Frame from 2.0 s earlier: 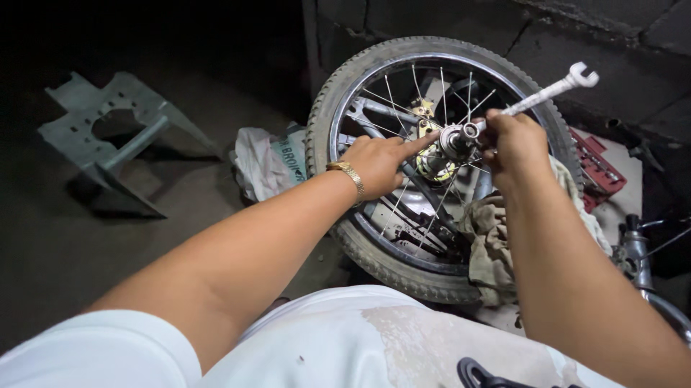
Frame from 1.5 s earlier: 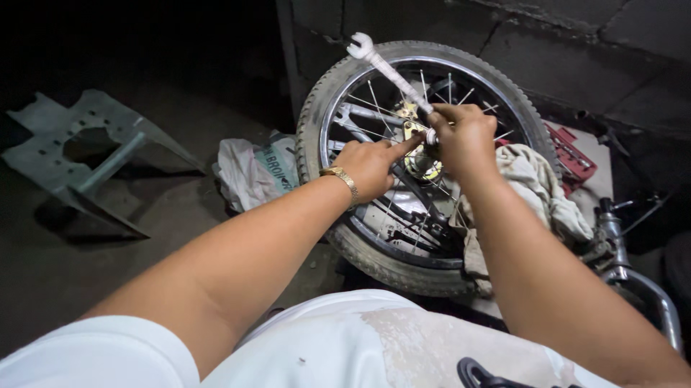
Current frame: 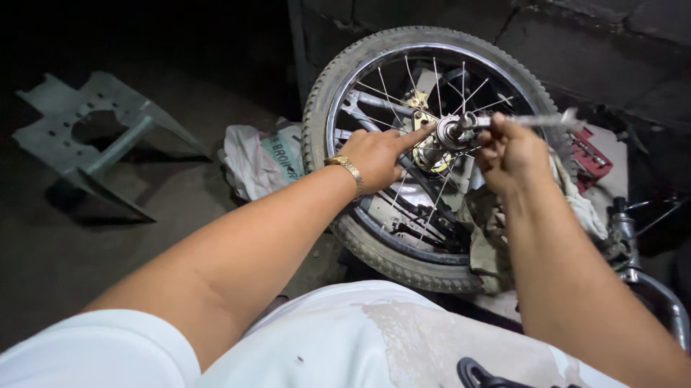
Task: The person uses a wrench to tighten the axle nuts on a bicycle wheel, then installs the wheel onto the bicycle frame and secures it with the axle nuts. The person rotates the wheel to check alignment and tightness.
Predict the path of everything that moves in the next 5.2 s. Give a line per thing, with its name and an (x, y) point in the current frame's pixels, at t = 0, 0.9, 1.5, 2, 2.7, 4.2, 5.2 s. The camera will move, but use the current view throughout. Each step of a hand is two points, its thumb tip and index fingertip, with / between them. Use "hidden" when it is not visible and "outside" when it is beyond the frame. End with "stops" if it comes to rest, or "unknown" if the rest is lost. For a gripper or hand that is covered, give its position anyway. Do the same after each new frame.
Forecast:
silver combination wrench: (520, 122) (523, 148) (525, 138) (487, 142) (438, 163) hidden (456, 242)
spoked bicycle wheel: (437, 157) (437, 152) (437, 149) (429, 149) (421, 152) (426, 150) (430, 141)
small metal axle nut: (458, 129) (459, 124) (461, 120) (450, 123) (450, 123) (446, 122) (449, 113)
left hand: (397, 172)/(435, 122) (471, 126)/(472, 91) (464, 136)/(463, 96) (402, 153)/(392, 143) (404, 152)/(395, 145) (372, 170)/(393, 142) (357, 166)/(386, 134)
right hand: (499, 111)/(495, 117) (502, 163)/(494, 161) (495, 160)/(499, 150) (469, 175)/(498, 148) (457, 180)/(479, 150) (445, 122)/(451, 104) (464, 119)/(468, 91)

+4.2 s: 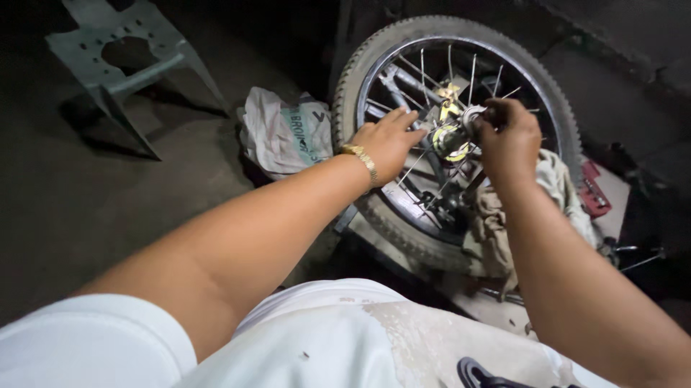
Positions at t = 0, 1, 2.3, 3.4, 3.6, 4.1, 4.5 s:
spoked bicycle wheel: (456, 142) (462, 134) (465, 132) stops
left hand: (399, 152)/(425, 129) (387, 144)/(421, 119) stops
right hand: (479, 120)/(490, 103) (498, 121)/(510, 94) (496, 116)/(497, 105) (496, 150)/(493, 122) (491, 154)/(484, 122) (489, 164)/(485, 117) (486, 161)/(478, 105)

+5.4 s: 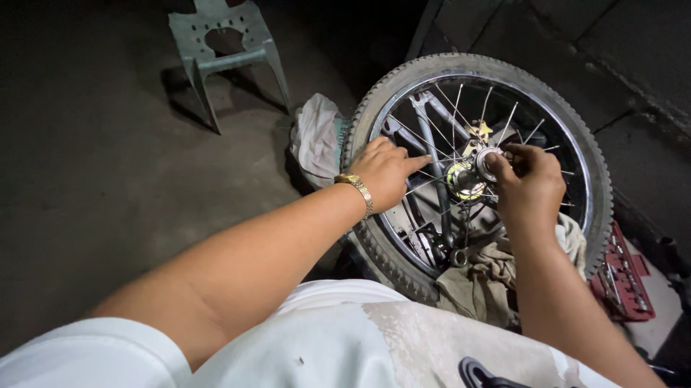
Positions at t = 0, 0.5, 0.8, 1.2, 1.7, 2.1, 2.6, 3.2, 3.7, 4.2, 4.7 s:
right hand: (491, 157)/(511, 150) (485, 161)/(510, 141) (502, 165)/(495, 145) (491, 162)/(503, 147) (490, 163)/(504, 139) (508, 169)/(494, 145) (508, 169)/(501, 143) (498, 207)/(490, 170) (499, 198)/(490, 170) (494, 200)/(489, 168) (502, 189)/(498, 167)

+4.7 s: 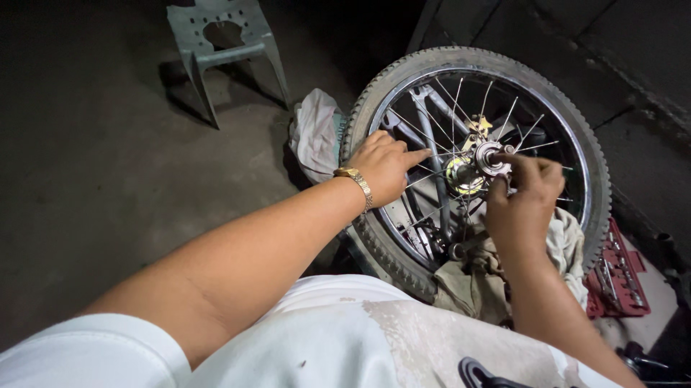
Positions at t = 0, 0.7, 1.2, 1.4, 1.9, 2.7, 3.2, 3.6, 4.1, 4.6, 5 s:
spoked bicycle wheel: (475, 175) (474, 174) (473, 172) (471, 173) (465, 175) (462, 176) (460, 189) (458, 182) (452, 184) stops
small metal axle nut: (501, 154) (505, 154) (505, 153) (505, 154) (501, 154) (500, 155) (499, 171) (494, 162) (483, 159) stops
left hand: (401, 175)/(429, 151) (399, 175)/(429, 151) (398, 171)/(427, 150) (398, 174)/(427, 152) (397, 173)/(426, 155) (400, 186)/(427, 162) (402, 187)/(422, 182) (403, 174)/(417, 170) (395, 176)/(409, 168) stops
right hand: (501, 183)/(498, 161) (502, 159)/(505, 145) (492, 152)/(514, 151) (500, 155)/(505, 141) (492, 154)/(508, 144) (491, 162)/(524, 140) (500, 176)/(513, 154) (485, 167)/(512, 154) (468, 163)/(496, 151) (479, 159)/(489, 164) (482, 166)/(492, 162)

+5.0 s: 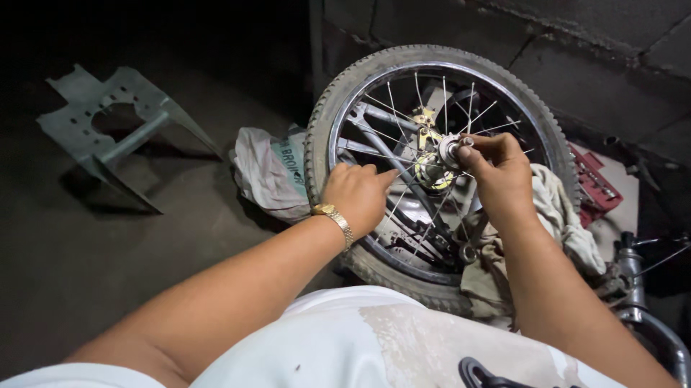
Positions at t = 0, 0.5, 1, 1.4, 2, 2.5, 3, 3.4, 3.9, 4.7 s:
silver combination wrench: (480, 226) (480, 226) (480, 226) (480, 226) (507, 192) (522, 208) (514, 211) (590, 232) (623, 251) (663, 274)
dirty white rag: (524, 242) (524, 242) (524, 242) (524, 242) (524, 242) (527, 233) (529, 236) (531, 248) (523, 237) (658, 284)
left hand: (383, 186)/(396, 174) (383, 187)/(396, 172) (385, 184)/(396, 171) (388, 183)/(398, 171) (388, 182)/(399, 171) (388, 186)/(399, 171) (389, 185)/(399, 172) (392, 197)/(400, 175) (390, 198)/(400, 175) (398, 194)/(404, 170)
right hand: (463, 149)/(471, 142) (459, 152)/(481, 137) (460, 150)/(481, 124) (465, 146)/(474, 133) (484, 202)/(505, 165) (517, 215)/(520, 199) (513, 224)/(506, 204) (567, 236)/(559, 216) (508, 270)/(508, 241) (630, 272)/(638, 262)

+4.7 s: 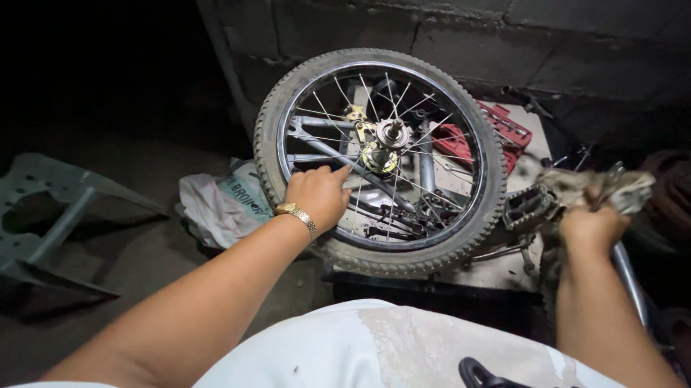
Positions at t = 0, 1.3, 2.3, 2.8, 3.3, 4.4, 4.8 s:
silver combination wrench: (600, 194) (596, 196) (465, 208) (469, 209) stops
dirty white rag: (588, 205) (530, 253) stops
left hand: (348, 193)/(349, 169) (402, 133)/(397, 123) (398, 129)/(403, 120) (415, 131)/(395, 102) (402, 128)/(404, 112) (397, 127)/(401, 111) (407, 132)/(398, 115)
right hand: (577, 200)/(582, 190) (575, 189)/(571, 177) (459, 210)/(462, 199) (461, 213)/(466, 202) stops

